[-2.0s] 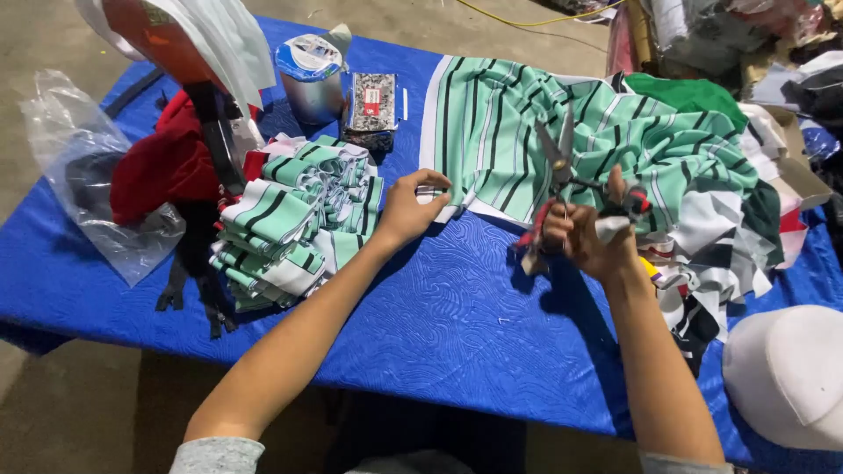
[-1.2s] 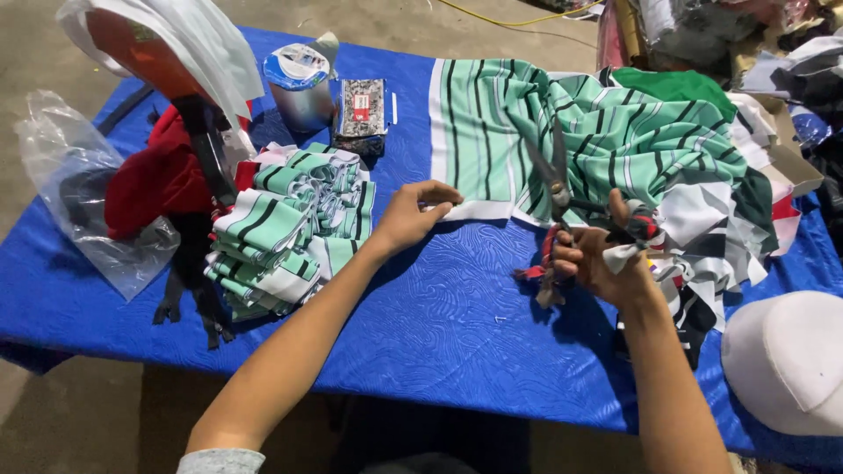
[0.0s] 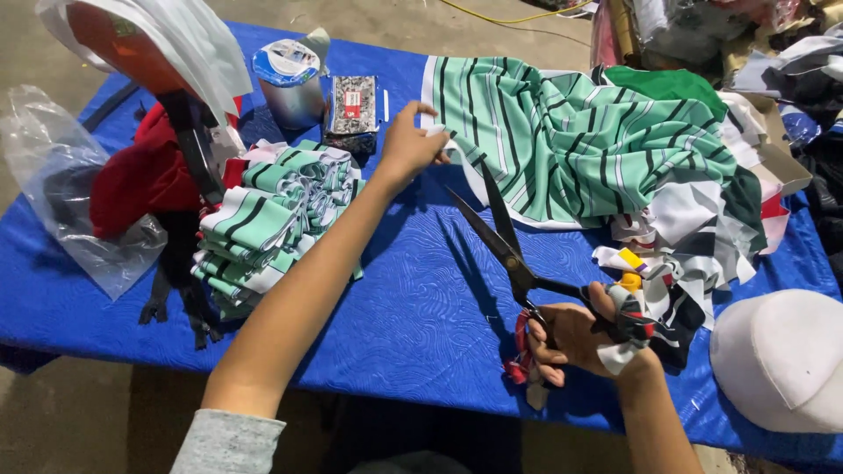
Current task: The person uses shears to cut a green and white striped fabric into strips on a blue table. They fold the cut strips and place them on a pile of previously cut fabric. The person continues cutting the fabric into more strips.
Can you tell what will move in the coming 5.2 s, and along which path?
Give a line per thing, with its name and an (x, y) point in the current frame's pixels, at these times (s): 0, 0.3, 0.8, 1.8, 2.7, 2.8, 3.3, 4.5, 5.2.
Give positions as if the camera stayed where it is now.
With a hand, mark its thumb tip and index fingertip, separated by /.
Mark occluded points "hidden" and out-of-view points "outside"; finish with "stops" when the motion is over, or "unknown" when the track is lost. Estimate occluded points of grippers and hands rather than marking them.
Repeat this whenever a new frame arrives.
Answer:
large black shears with cloth-wrapped handles: (518, 270) (517, 260) (491, 266) (480, 267) (486, 267) (484, 267) (484, 268) (485, 264) (483, 253)
large green and white striped fabric: (580, 140) (574, 139) (569, 137) (567, 137) (563, 140) stops
left hand: (447, 139)/(438, 117) (454, 193)/(457, 176) (454, 204)/(448, 196) (465, 210)/(459, 207) (462, 215)/(456, 193) stops
right hand: (599, 284)/(537, 337) (592, 273)/(527, 328) (525, 283)/(499, 329) (494, 286)/(483, 326) (493, 303)/(467, 336) (491, 301)/(468, 336) (487, 317)/(469, 316) (488, 310)/(469, 313) (490, 299)/(469, 305)

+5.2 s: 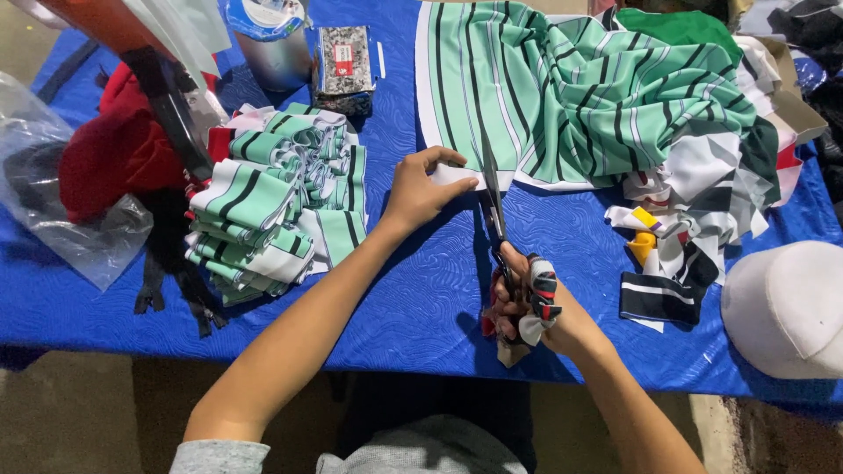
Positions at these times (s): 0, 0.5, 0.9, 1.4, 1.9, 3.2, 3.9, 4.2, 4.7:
large black shears with cloth-wrapped handles: (495, 221) (494, 218) (493, 214) (494, 212) (494, 207) (492, 195) (490, 189) (490, 186) (490, 182)
right hand: (505, 269)/(482, 275) (508, 263)/(484, 271) (507, 258)/(482, 268) (510, 250)/(484, 262) (512, 246)/(486, 259) (507, 226)/(480, 246) (507, 215)/(480, 239) (506, 210)/(478, 234) (508, 204)/(479, 230)

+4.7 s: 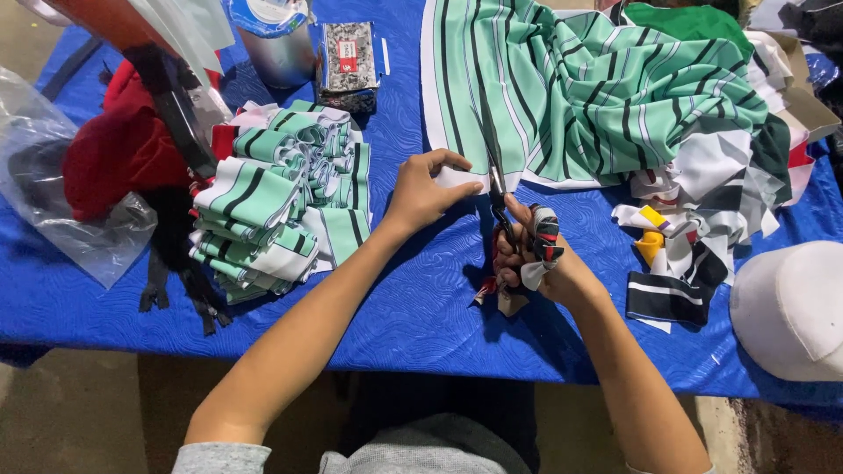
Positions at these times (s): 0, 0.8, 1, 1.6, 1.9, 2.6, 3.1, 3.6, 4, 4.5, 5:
left hand: (478, 188)/(469, 165) (477, 191)/(470, 168) (478, 191)/(469, 169) (459, 154)/(428, 129) (459, 160)/(442, 153) (465, 175)/(478, 141) (467, 177)/(474, 138) stops
right hand: (515, 203)/(485, 230) (518, 192)/(487, 222) (521, 189)/(490, 219) (531, 191)/(498, 223) (534, 192)/(501, 225) (552, 197)/(518, 230) (546, 199)/(513, 235) (544, 201)/(512, 239) (547, 198)/(514, 237) stops

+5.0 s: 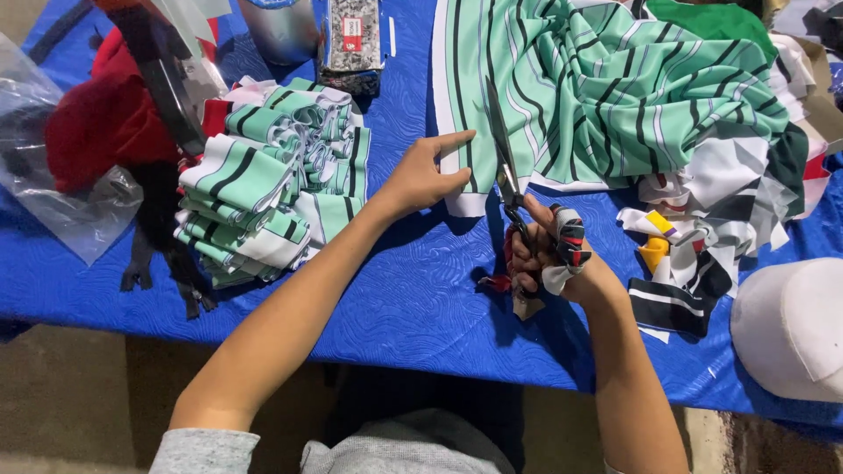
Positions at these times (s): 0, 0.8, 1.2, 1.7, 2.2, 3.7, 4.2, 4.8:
large black shears with cloth-wrapped handles: (507, 183) (505, 182) (504, 179) (504, 175) (508, 181) (536, 150) (554, 179) (591, 257)
left hand: (468, 172)/(475, 131) (468, 174)/(476, 131) (468, 174)/(476, 131) (468, 175)/(476, 132) (458, 163)/(466, 134) (489, 193)/(462, 130) (481, 214)/(459, 127) (534, 225)/(527, 158)
right hand: (553, 193)/(516, 235) (555, 188)/(517, 233) (554, 183)/(516, 229) (554, 176)/(516, 224) (571, 190)/(532, 240) (558, 141)/(546, 187) (588, 179)/(577, 249) (634, 263)/(602, 324)

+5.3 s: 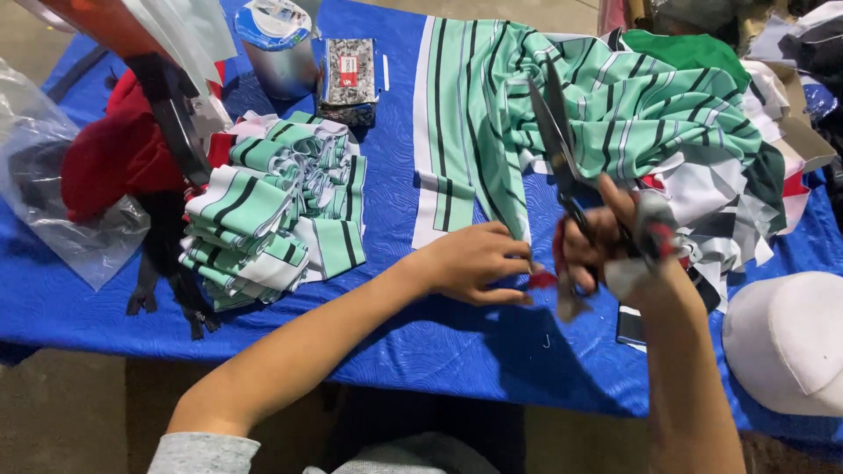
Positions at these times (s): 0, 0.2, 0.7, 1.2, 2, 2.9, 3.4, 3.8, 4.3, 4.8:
large black shears with cloth-wrapped handles: (564, 178) (539, 120) (583, 154) (587, 158) (432, 79) (546, 164) (518, 265) (510, 293) (502, 300) (487, 260)
large green and white striped fabric: (580, 108) (578, 101) (581, 105) (580, 116) (572, 113) (575, 121) (578, 126) stops
left hand: (529, 300)/(521, 270) (531, 270)/(521, 241) (489, 219)/(471, 205) (549, 297)/(556, 259) (469, 218)/(451, 152) (446, 192)/(418, 177) (454, 187)/(422, 165) (455, 165)/(435, 160) (436, 163)/(448, 146) (447, 188)/(447, 166)
right hand: (606, 186)/(571, 248) (572, 127)/(555, 179) (575, 173)/(575, 218) (591, 157)/(580, 213) (431, 73)/(459, 116) (577, 157)/(554, 219) (564, 278)/(537, 344) (549, 309)/(538, 373) (541, 319)/(527, 379) (508, 280)/(508, 335)

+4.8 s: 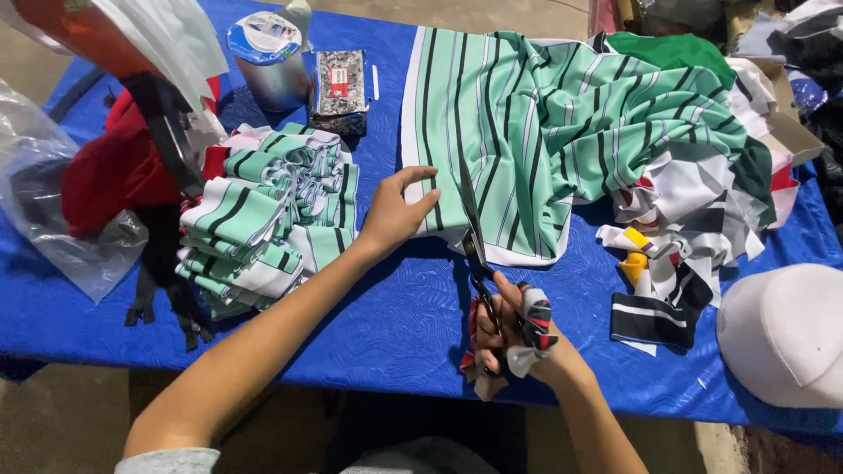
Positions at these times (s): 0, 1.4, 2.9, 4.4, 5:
large black shears with cloth-wrapped handles: (477, 261) (477, 248) (472, 228) (470, 218) (469, 215)
large green and white striped fabric: (561, 129) (553, 123) (553, 121) stops
left hand: (437, 192)/(436, 170) (440, 207)/(450, 186) (436, 211)/(449, 188) stops
right hand: (498, 279)/(500, 334) (483, 274)/(480, 312) (470, 258)/(475, 297) (473, 240)/(475, 281) (471, 231)/(473, 274)

